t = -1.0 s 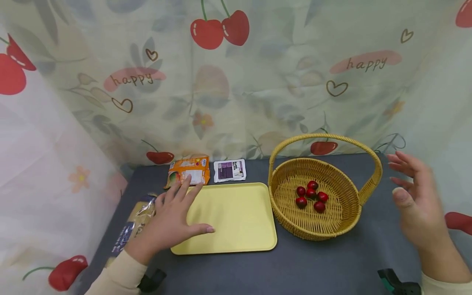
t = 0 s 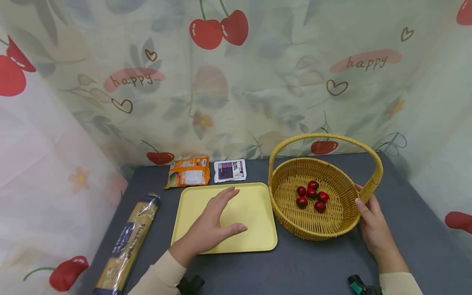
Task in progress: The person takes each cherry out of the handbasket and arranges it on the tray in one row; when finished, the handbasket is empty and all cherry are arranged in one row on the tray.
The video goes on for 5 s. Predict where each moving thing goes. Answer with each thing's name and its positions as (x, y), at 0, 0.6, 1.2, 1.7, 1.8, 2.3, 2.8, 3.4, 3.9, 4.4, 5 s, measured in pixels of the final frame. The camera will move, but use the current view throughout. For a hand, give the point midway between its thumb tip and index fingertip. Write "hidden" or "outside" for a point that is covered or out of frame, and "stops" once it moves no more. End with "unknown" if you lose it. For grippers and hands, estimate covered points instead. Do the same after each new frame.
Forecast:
red cherry: (302, 202) (302, 202) (302, 202) (302, 202) (302, 202) (302, 202) (305, 201) (306, 195) (307, 188) (274, 193) (250, 202)
left hand: (242, 205) (275, 187) (293, 171) (303, 170) (303, 170) (306, 178) (306, 197) (312, 198) (308, 184) (276, 192) (252, 199)

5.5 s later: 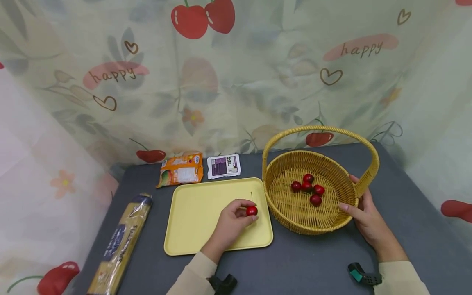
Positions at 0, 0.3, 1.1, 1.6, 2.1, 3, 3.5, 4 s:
red cherry: (251, 211) (258, 214) (262, 214) stops
red cherry: (296, 187) (296, 187) (296, 187) (296, 187) (296, 187) (296, 187) (295, 182) (295, 177)
left hand: (256, 209) (262, 211) (265, 212) (262, 202) (256, 182) (294, 156) (299, 180) (297, 177)

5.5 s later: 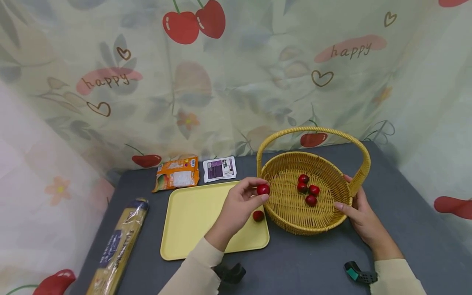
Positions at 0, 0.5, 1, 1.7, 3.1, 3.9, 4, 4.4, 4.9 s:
red cherry: (263, 189) (246, 206) (245, 214) (247, 217) stops
left hand: (266, 188) (249, 203) (248, 212) (250, 214) (245, 187) (300, 168) (305, 168) (316, 180) (311, 201)

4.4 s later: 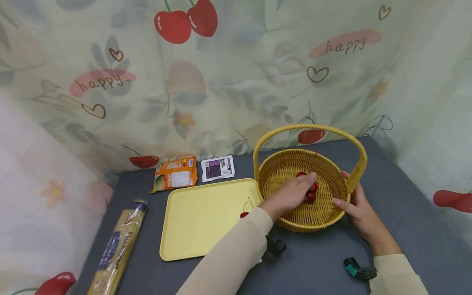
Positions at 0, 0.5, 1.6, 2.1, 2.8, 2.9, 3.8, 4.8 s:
red cherry: (310, 197) (308, 198) (295, 185) (273, 199) (234, 209) (233, 210) (234, 218) (234, 218)
left hand: (314, 177) (309, 199) (297, 181) (276, 196) (239, 204) (237, 206) (237, 215) (238, 215)

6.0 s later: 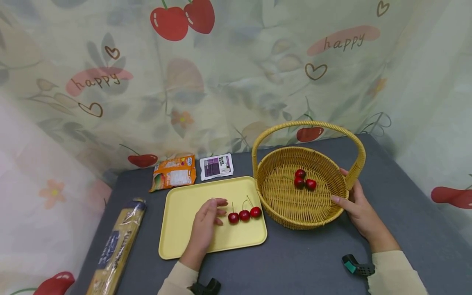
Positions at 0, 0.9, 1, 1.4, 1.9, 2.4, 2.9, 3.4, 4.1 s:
left hand: (222, 198) (244, 182) (250, 180) (274, 172) (291, 165) (297, 156) (302, 162) (303, 186) (302, 172)

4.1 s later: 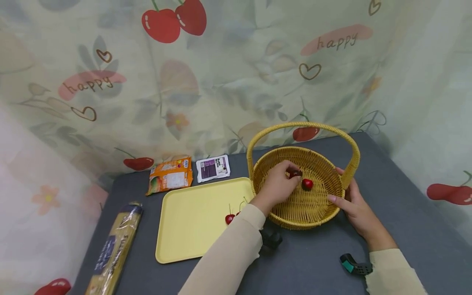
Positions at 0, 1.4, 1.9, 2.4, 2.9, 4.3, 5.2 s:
red cherry: (294, 175) (255, 195) (230, 205) (214, 212) (217, 216) (220, 221) (219, 220)
left hand: (298, 172) (260, 191) (235, 201) (220, 206) (221, 212) (225, 216) (224, 216)

